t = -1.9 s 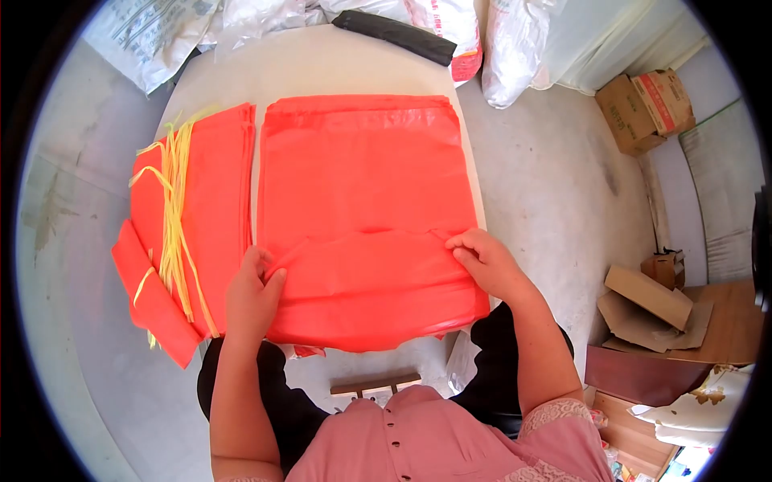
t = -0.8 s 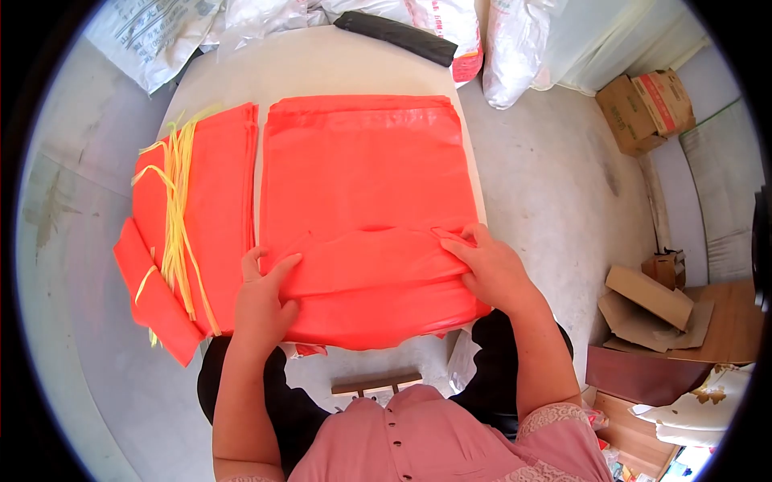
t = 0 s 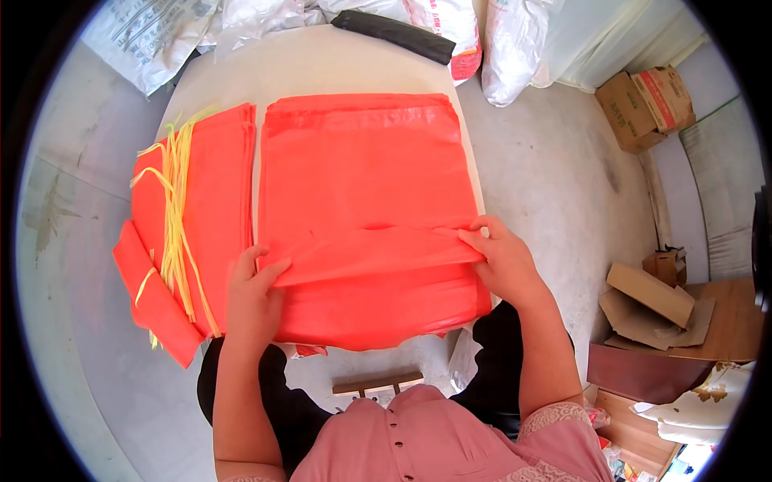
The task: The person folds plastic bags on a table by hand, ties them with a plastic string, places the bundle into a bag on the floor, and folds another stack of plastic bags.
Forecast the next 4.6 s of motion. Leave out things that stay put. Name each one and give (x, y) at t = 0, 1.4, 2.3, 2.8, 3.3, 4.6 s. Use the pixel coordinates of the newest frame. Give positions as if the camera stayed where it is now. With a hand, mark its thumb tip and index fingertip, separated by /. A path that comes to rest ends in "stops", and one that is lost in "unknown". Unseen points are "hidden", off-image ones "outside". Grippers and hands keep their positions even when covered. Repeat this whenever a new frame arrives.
folded red plastic bags: (376, 253) (371, 230) (369, 232) (368, 231) (369, 229) (382, 237)
left hand: (271, 290)/(284, 264) (277, 265)/(270, 235) (315, 272)/(306, 235) (342, 299)/(340, 243) (302, 297)/(303, 243) (270, 293)/(286, 245)
right hand: (478, 258)/(462, 236) (466, 226)/(456, 210) (429, 264)/(423, 219) (393, 290)/(381, 237) (436, 273)/(422, 222) (470, 259)/(456, 212)

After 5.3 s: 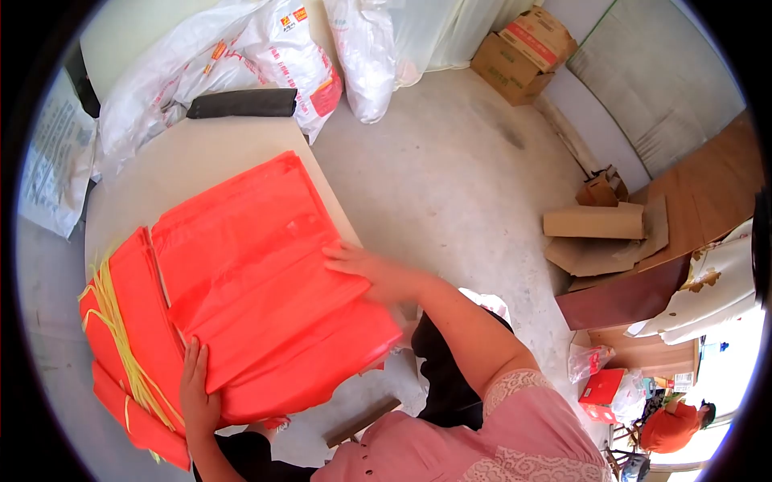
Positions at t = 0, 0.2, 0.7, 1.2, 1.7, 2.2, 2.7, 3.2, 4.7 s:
folded red plastic bags: (269, 310) (270, 310) (269, 307) (264, 307) (262, 300) (264, 297) (267, 300) (283, 324) (273, 295)
left hand: (208, 391)/(204, 346) (209, 390)/(204, 346) (208, 388)/(205, 347) (205, 384)/(207, 360) (183, 347)/(192, 356) (195, 338)/(172, 320) (199, 341)/(180, 327) (272, 355)/(263, 317) (266, 356)/(257, 330)
right hand: (352, 297)/(325, 263) (352, 295)/(325, 265) (353, 294)/(326, 270) (362, 283)/(333, 275) (329, 249)/(323, 239) (325, 257)/(329, 224) (327, 255)/(333, 223) (290, 342)/(260, 306) (305, 233)/(295, 230)

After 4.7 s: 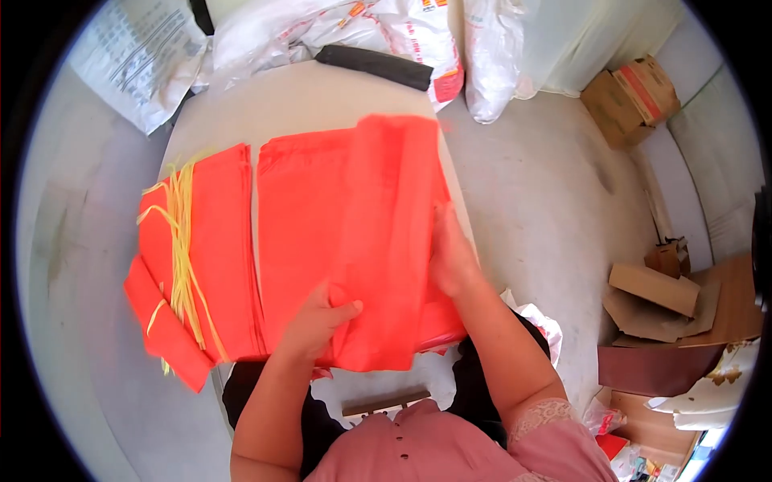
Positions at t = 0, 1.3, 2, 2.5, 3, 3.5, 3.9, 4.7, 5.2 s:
folded red plastic bags: (386, 247) (373, 268) (370, 270) (371, 273) (375, 274) (367, 278) (376, 277) (398, 279) (401, 281)
yellow plastic string: (191, 265) (191, 265) (191, 265) (189, 252) (266, 240) (296, 239) (321, 246) (394, 270) (400, 252)
left hand: (358, 303)/(351, 277) (384, 334)/(383, 293) (358, 325)/(350, 287) (228, 307)/(210, 296) (294, 291)/(323, 293) (357, 304)/(363, 288) (371, 311)/(372, 284) (389, 325)/(372, 267) (395, 333)/(382, 276)
right hand: (444, 198)/(423, 195) (383, 254)/(387, 217) (369, 264)/(385, 200) (375, 266)/(389, 201) (373, 260)/(398, 200) (387, 236)/(407, 218) (411, 251)/(386, 261) (482, 252)/(482, 258) (412, 254)/(390, 253)

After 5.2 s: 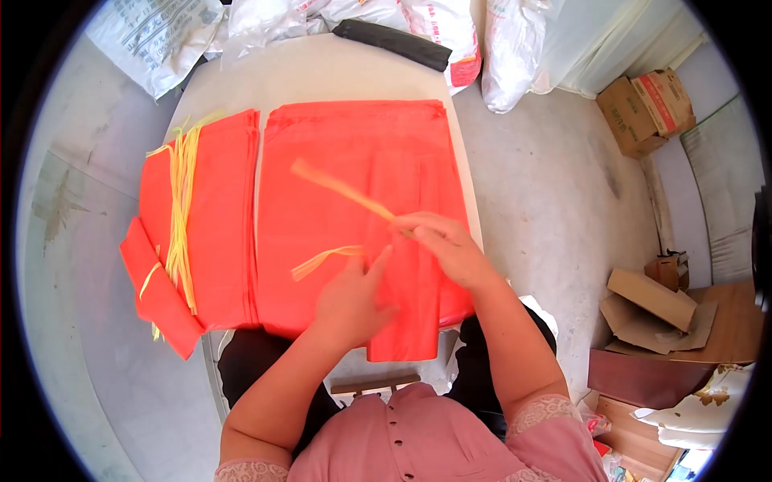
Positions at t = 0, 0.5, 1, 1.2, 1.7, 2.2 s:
yellow plastic string: (404, 225) (375, 234) (369, 237) (383, 254) (382, 240) (391, 250)
left hand: (391, 309)/(384, 249) (369, 284)/(362, 253) (357, 263)/(356, 252) (382, 265)/(383, 250) (374, 242)/(371, 238) (380, 247)/(377, 244)
right hand: (417, 228)/(394, 225) (385, 248)/(369, 236) (380, 255)/(367, 240) (377, 256)/(368, 247) (394, 245)/(394, 236) (396, 251)/(396, 247)

